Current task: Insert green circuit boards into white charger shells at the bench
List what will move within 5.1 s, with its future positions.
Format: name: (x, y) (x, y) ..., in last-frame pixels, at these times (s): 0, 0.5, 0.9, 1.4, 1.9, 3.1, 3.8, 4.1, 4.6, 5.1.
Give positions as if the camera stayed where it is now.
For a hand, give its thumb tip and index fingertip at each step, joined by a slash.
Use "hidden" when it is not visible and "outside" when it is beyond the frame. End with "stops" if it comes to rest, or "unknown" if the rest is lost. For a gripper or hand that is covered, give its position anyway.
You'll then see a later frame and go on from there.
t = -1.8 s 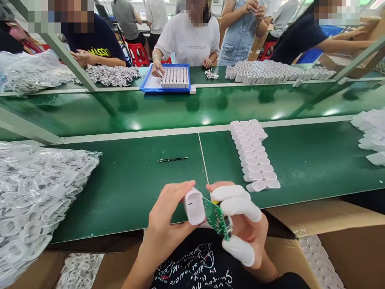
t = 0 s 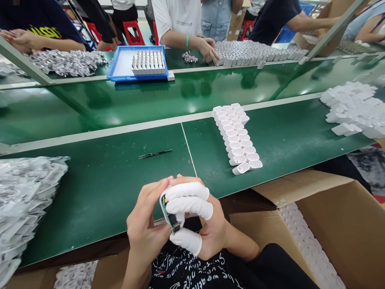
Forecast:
green circuit board: (171, 213) (172, 193) (171, 191) (178, 196) (179, 193) (169, 207) (156, 205) (163, 204) (163, 198) (164, 197)
white charger shell: (165, 205) (170, 192) (166, 190) (172, 196) (175, 194) (159, 210) (147, 207) (152, 206) (153, 200) (155, 198)
left hand: (177, 203)/(169, 182) (177, 191)/(169, 176) (170, 189)/(166, 174) (170, 192)/(172, 181) (174, 193)/(176, 182) (163, 204)/(162, 188) (159, 198)/(147, 186) (158, 199)/(153, 186) (158, 196)/(154, 182) (160, 194)/(159, 186)
right hand: (170, 237)/(166, 214) (167, 205)/(166, 174) (185, 189)/(176, 184) (185, 185)/(182, 196) (185, 188)/(183, 199) (174, 222)/(175, 227) (170, 218)/(159, 213) (169, 211)/(166, 215) (169, 212)/(170, 215) (173, 200)/(161, 195)

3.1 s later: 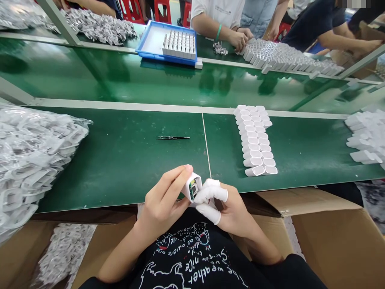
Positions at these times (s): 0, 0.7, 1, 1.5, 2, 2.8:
green circuit board: (194, 188) (182, 183) (188, 184) (188, 179) (188, 178) (179, 182)
white charger shell: (192, 187) (182, 182) (186, 183) (186, 178) (185, 177) (179, 181)
left hand: (184, 184)/(193, 168) (182, 178)/(181, 162) (180, 180)/(186, 164) (180, 176)/(186, 161) (181, 176)/(189, 166) (190, 183)/(178, 162)
right hand: (197, 203)/(198, 208) (196, 198)/(192, 190) (193, 192)/(191, 195) (191, 193)/(193, 196) (195, 183)/(184, 176) (183, 193)/(190, 194)

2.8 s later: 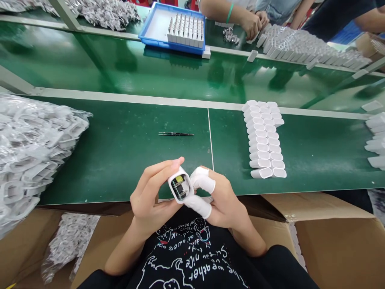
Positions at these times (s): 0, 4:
white charger shell: (180, 185) (59, 106)
left hand: (192, 187)/(180, 166) (177, 237)/(181, 229)
right hand: (185, 200)/(192, 200) (190, 173)/(184, 163)

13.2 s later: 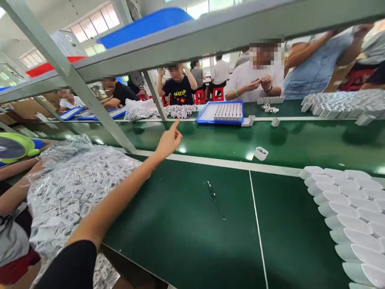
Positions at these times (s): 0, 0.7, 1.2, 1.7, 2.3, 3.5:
black tweezers: (214, 195) (214, 195) (214, 198) (224, 212) (223, 221) (223, 220)
left hand: (177, 134)/(178, 117) (202, 179)/(212, 171) (207, 198)/(210, 198) (215, 208)/(218, 209) (220, 219)/(218, 219) (223, 222)/(219, 217)

